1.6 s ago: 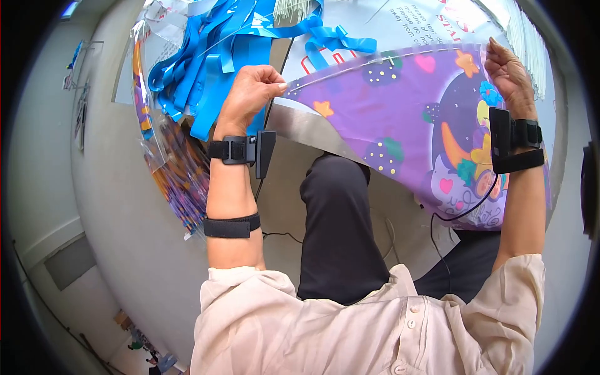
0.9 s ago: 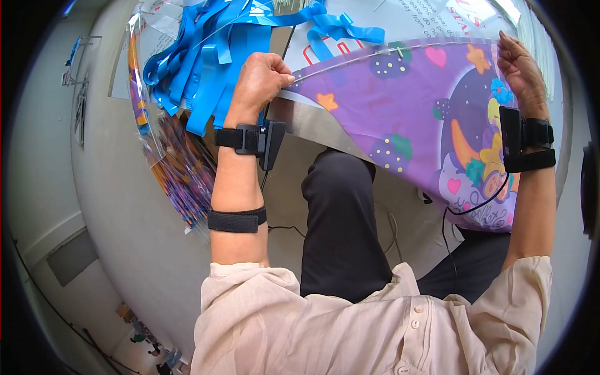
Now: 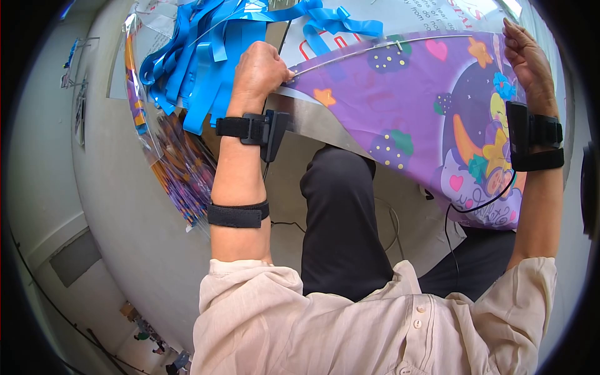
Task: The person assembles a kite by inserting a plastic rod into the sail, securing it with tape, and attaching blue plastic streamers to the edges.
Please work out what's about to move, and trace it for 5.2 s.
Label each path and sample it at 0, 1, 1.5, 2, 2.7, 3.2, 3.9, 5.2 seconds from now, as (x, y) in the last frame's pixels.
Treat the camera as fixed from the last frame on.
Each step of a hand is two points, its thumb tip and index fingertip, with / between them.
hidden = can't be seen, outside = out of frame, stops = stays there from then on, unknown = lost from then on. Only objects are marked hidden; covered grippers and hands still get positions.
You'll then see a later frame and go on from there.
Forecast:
purple cartoon kite: (452, 122) (453, 123) (458, 123) (432, 146) (448, 136) (446, 122) (451, 117) (450, 118)
thin white plastic rod: (394, 42) (394, 40) (393, 39) (385, 39) (370, 44) (374, 41) (382, 40) (383, 40)
left hand: (288, 74)/(279, 70) (288, 68)/(285, 68) (287, 72)/(286, 68) (281, 74)/(282, 71) (249, 95)/(250, 94) (269, 79)/(267, 76) (274, 85)/(276, 81) (267, 63)/(265, 66)

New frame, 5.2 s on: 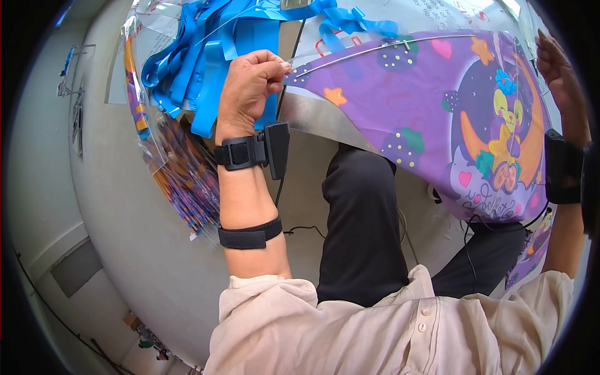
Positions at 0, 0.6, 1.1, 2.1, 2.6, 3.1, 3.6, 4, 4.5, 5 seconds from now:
left hand: (286, 63)/(284, 65) (295, 69)/(289, 70) (294, 73)/(287, 71) (293, 71)/(283, 69) (294, 72)/(283, 70) (292, 75)/(278, 70) (293, 75)/(281, 69) (294, 74)/(282, 69) (297, 75)/(282, 71) (365, 27)/(374, 16)

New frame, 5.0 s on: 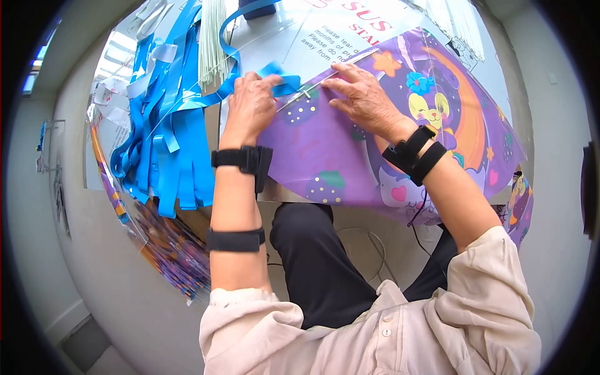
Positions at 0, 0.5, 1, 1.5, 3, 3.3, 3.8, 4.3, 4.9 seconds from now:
purple cartoon kite: (398, 131) (402, 127) (402, 125) (402, 121) stops
small piece of clear tape: hidden hidden hidden hidden hidden hidden outside outside (267, 26)
left hand: (265, 95)/(271, 80) (309, 110)/(292, 86) (281, 91)/(266, 65) unknown
right hand: (333, 100)/(327, 83) (322, 117)/(317, 83) (320, 118)/(316, 79) (322, 116)/(313, 84) (346, 105)/(351, 68) (344, 107)/(351, 66) unknown

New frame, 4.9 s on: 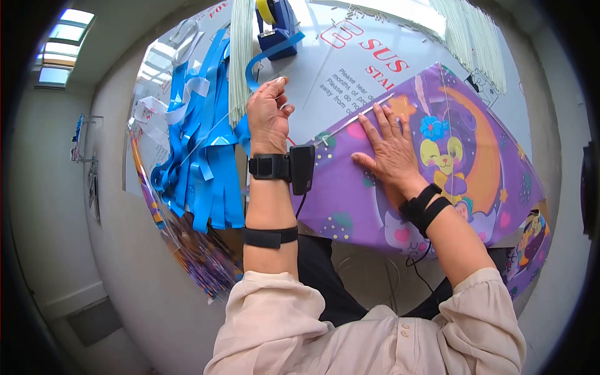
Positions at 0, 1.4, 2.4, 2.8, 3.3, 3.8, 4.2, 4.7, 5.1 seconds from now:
small piece of clear tape: (283, 80) (317, 147) (308, 145) (315, 135) hidden hidden hidden hidden hidden
small piece of clear tape: hidden hidden hidden hidden hidden (270, 32) (267, 37) (300, 76) (338, 139)
left hand: (280, 80)/(283, 81) (312, 148)/(318, 146) (316, 162)/(307, 141) (328, 154)/(318, 138) (253, 65)/(258, 63) (265, 25)/(261, 24) (265, 42)/(263, 44) (293, 77)/(299, 74) (327, 150)/(333, 138)
right hand: (355, 154)/(363, 116) (338, 162)/(325, 151) (341, 159)/(314, 143) (346, 155)/(324, 140) (351, 159)/(338, 145) (351, 156)/(339, 146) (350, 156)/(340, 144) (349, 128)/(346, 124) (340, 139)/(343, 143)

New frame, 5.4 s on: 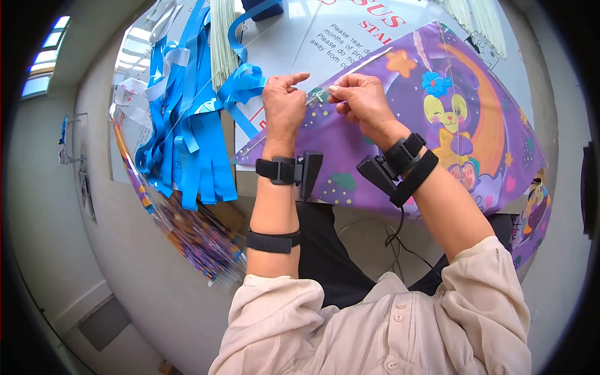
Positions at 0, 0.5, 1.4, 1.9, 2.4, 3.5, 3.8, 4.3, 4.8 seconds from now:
purple cartoon kite: (422, 124) (422, 124) (424, 124) (423, 126) (424, 130) (440, 147) (455, 157) (498, 237) (420, 368)
thin white plastic rod: (317, 96) (317, 96) (320, 94) (314, 101) (314, 101) hidden hidden hidden outside
left hand: (302, 89)/(308, 76) (323, 84)/(316, 83) (323, 86)/(312, 84) (304, 85)/(296, 82) (325, 145)/(304, 109) (278, 136)/(266, 129) (280, 162)/(278, 157) (389, 303)/(385, 296) (327, 294)/(336, 293)
right hand: (331, 87)/(331, 91) (331, 91)/(332, 97) (326, 91)/(332, 100) (340, 110)/(353, 108) (338, 114)/(319, 89) (412, 287)/(414, 286) (404, 278)/(404, 273) (393, 213)/(392, 202) (506, 371)/outside

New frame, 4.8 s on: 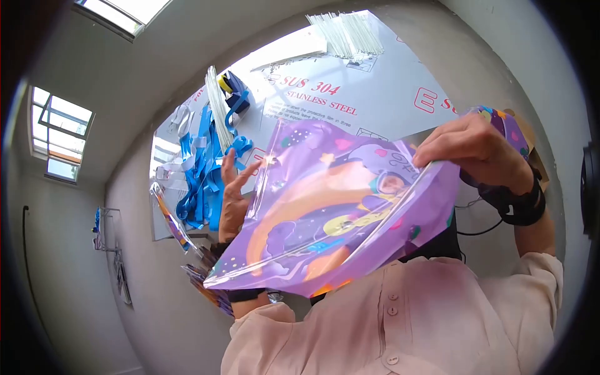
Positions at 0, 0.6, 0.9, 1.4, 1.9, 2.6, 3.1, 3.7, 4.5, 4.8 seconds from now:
purple cartoon kite: (333, 206) (346, 145) (356, 150) (359, 151) (356, 151) (354, 148) (371, 148) (386, 151) stops
short blue plastic streamer: hidden hidden hidden hidden hidden hidden hidden (206, 180) (257, 273) (257, 328)
left hand: (267, 191)/(254, 163) (237, 141)/(238, 141) (244, 146)/(239, 148) (257, 141)/(247, 130) (325, 181)/(298, 147) (354, 187)/(324, 144) (386, 195)/(359, 150) (209, 163)/(203, 159) (255, 341)/(251, 333) (240, 336)/(234, 314)
right hand: (438, 158)/(425, 156) (443, 80)/(442, 80) (444, 74)/(445, 73) (430, 83)/(428, 65) (368, 192)/(366, 148) (432, 158)/(440, 136) (462, 196)/(465, 203) (422, 200)/(424, 196) (248, 205)/(241, 209) (234, 282)/(235, 288)

